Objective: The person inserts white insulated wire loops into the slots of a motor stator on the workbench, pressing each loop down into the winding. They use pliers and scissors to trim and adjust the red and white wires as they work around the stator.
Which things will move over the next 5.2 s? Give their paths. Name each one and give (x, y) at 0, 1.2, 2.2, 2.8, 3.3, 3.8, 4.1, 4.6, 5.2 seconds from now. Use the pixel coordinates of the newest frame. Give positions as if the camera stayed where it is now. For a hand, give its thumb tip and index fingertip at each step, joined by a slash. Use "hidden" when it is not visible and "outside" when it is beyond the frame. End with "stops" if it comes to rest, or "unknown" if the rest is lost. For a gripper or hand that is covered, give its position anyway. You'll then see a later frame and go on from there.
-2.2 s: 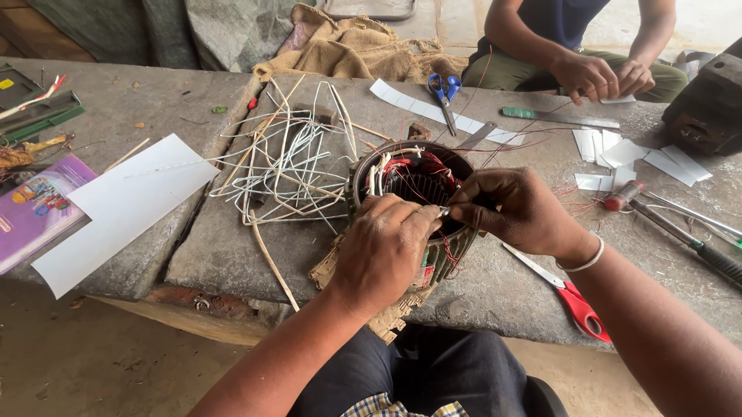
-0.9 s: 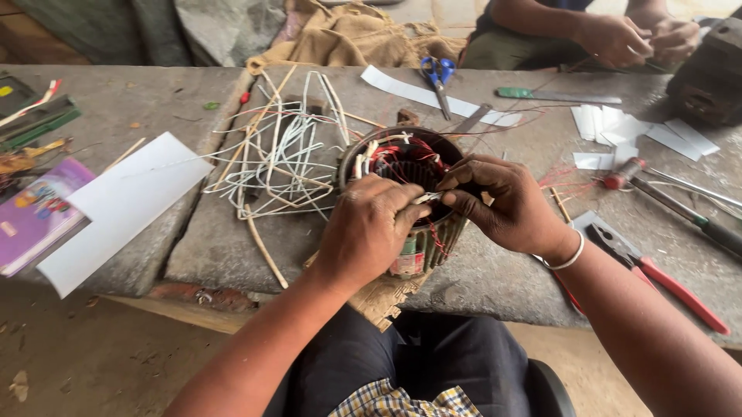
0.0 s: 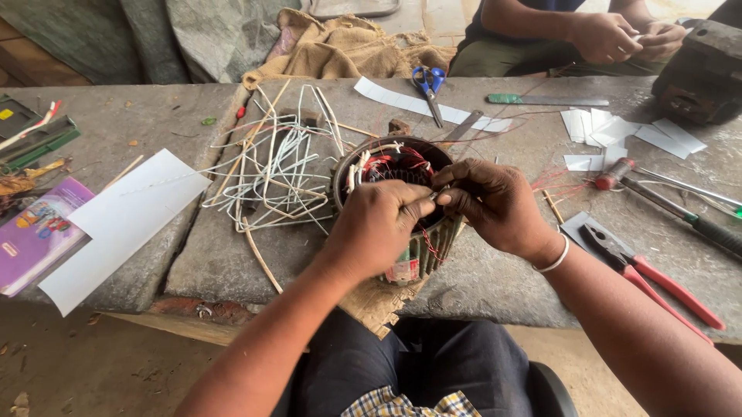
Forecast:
red-handled pliers: (635, 269) (675, 257) (498, 210) (658, 199) (616, 240) (628, 237) stops
left hand: (435, 203)/(433, 193) (441, 219)/(435, 216) (443, 230)/(437, 221) (433, 220)/(437, 205) (421, 194)/(421, 185) (430, 200)/(427, 188) (433, 191)/(431, 180) (431, 194)/(418, 206) (427, 193)/(412, 196)
right hand: (438, 198)/(434, 185) (670, 288)/(678, 277) (542, 232)/(500, 181) (671, 223)/(676, 194) (598, 194)/(606, 170) (446, 189)/(442, 186) (445, 188)/(443, 184) (432, 201)/(438, 191) (434, 193)/(441, 186)

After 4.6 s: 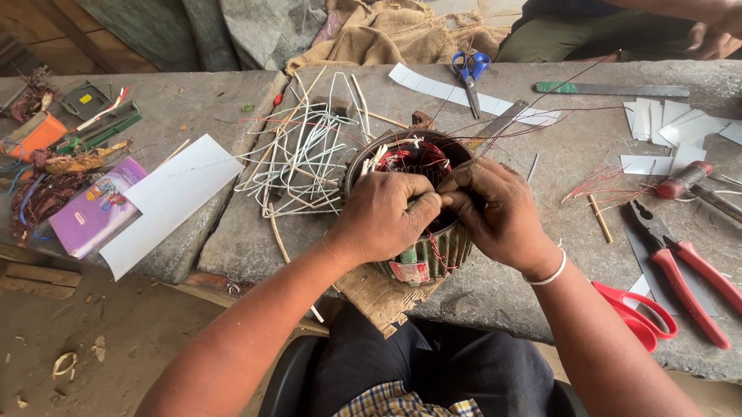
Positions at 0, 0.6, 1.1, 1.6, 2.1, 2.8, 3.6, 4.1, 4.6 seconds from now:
short white insulation sleeve: (440, 195) (441, 198) (440, 192) (441, 188) (433, 194) (444, 190) (412, 215) stops
left hand: (441, 193)/(430, 204) (437, 193)/(424, 194) (432, 200)/(429, 186) (438, 192)/(427, 197) (425, 199)/(428, 189) (438, 191)/(442, 183) (395, 217)/(406, 218) (396, 212)/(412, 217) (400, 225)/(409, 212)
right hand: (442, 200)/(449, 191) (448, 191)/(456, 185) (453, 193)/(459, 190) (458, 194)/(457, 183) (453, 199)/(454, 192) (456, 195)/(455, 189) (450, 211)/(439, 206) (452, 223)/(443, 215) (449, 229)/(435, 217)

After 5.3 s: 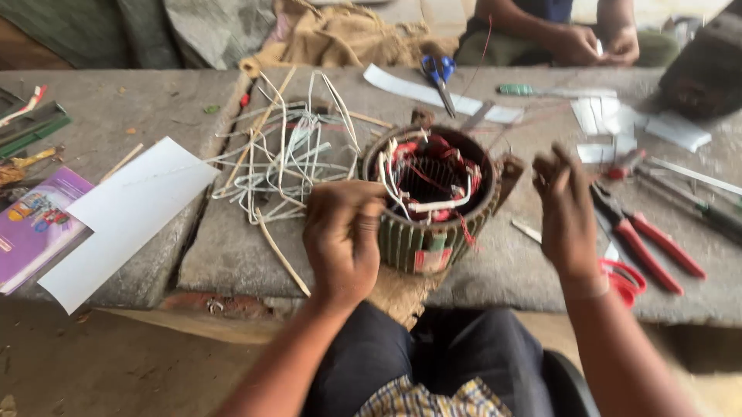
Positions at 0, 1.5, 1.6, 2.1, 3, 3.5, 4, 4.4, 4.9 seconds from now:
motor stator with red windings: (431, 197) (437, 219) (434, 216) stops
long white insulation sleeve: hidden hidden hidden hidden hidden hidden hidden (439, 340) (500, 288)
left hand: (373, 201)/(379, 193) (474, 209)/(496, 178) (484, 192)/(495, 170) (511, 71)/(525, 84) (246, 236)/(239, 227) unknown
right hand: (566, 162)/(551, 136) (556, 270)/(559, 241) (563, 283)/(565, 256) (556, 293)/(550, 270) (560, 325)/(549, 318) (563, 328)/(558, 317) (545, 340)/(542, 329) (481, 400)/(476, 355) (576, 300)/(567, 286)

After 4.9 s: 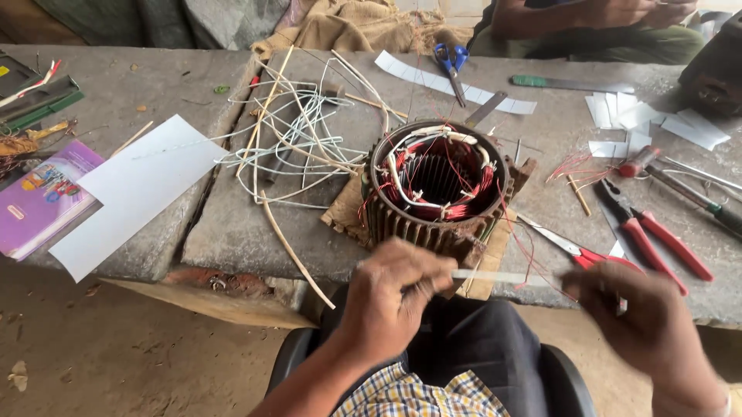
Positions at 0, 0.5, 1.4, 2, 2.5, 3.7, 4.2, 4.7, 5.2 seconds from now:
red-handled scissors: (586, 257) (586, 257) (586, 257) (586, 257) (586, 257) (603, 261) (580, 328) (569, 291) (604, 337)
long white insulation sleeve: (499, 277) hidden hidden (524, 329) (560, 324) (592, 246) (580, 256) (578, 260) (560, 237)
left hand: (451, 275)/(450, 268) (438, 213)/(436, 210) (496, 356)/(495, 327) (520, 338)/(521, 306) (536, 306)/(541, 296) (565, 265)/(566, 261) (571, 256)/(564, 253) (551, 250)/(550, 247) (545, 223)/(543, 228)
right hand: (575, 293)/(567, 279) (500, 159)/(501, 155) (512, 368)/(518, 352) (563, 353)/(562, 342) (592, 354)/(584, 347) (620, 288)/(629, 285) (595, 369)/(564, 353) (574, 323)/(548, 321) (642, 389)/(565, 366)

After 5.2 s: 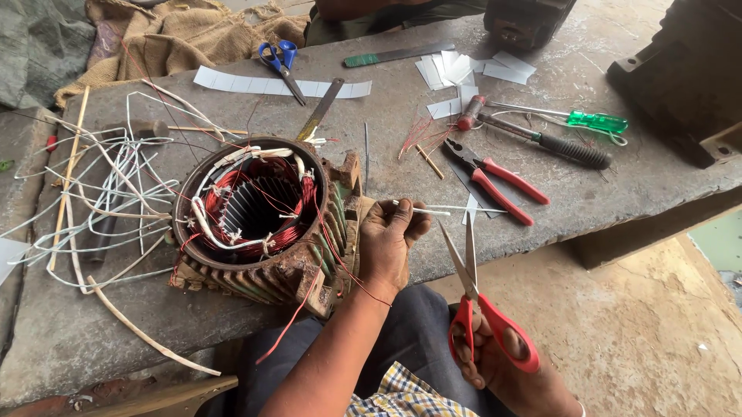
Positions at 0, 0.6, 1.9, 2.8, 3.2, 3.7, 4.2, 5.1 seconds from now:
red-handled scissors: (475, 298) (480, 273) (422, 261) stops
long white insulation sleeve: (423, 211) (430, 246) (267, 236) (25, 188) outside (4, 223) outside outside
left hand: (406, 203)/(407, 207) (425, 242)/(426, 245) (284, 222)/(281, 216) (54, 205)/(76, 192) (29, 236)/(59, 217) (39, 219)/(64, 227) (16, 169)/(26, 131) (46, 164)/(51, 137)
right hand: (516, 331)/(460, 331) (531, 305)/(470, 313) (339, 227)/(319, 198) (161, 206)/(170, 208) (117, 235)/(121, 230) (82, 239)/(89, 224) (150, 178)/(152, 172) (129, 196)/(135, 187)

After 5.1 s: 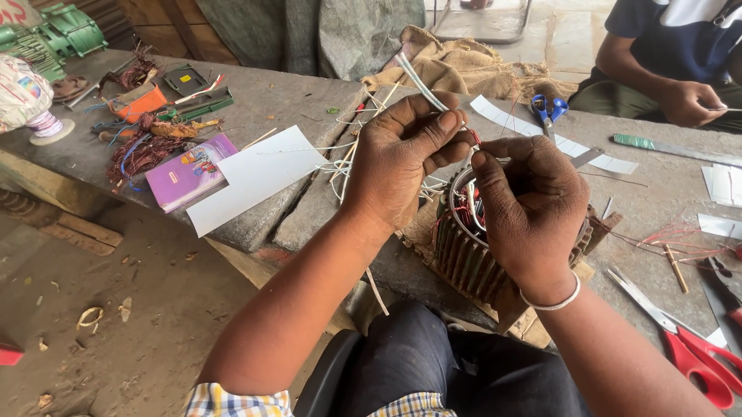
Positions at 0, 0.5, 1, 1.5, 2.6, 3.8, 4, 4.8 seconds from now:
long white insulation sleeve: (422, 85) (416, 94) (422, 102) (424, 98) (445, 117) (455, 93) (458, 89) (434, 97)
left hand: (450, 119)/(456, 106) (449, 125)/(451, 115) (449, 132)/(455, 125) (457, 141)/(463, 121) (462, 173)/(470, 169) (462, 134)/(465, 128) (422, 115)/(431, 91) (456, 144)/(465, 145)
right hand: (481, 157)/(486, 153) (478, 159)/(485, 157) (474, 164)/(481, 163) (471, 165)/(474, 161) (484, 180)/(475, 195) (487, 151)/(481, 155) (487, 148)/(481, 156) (468, 160)/(465, 168)

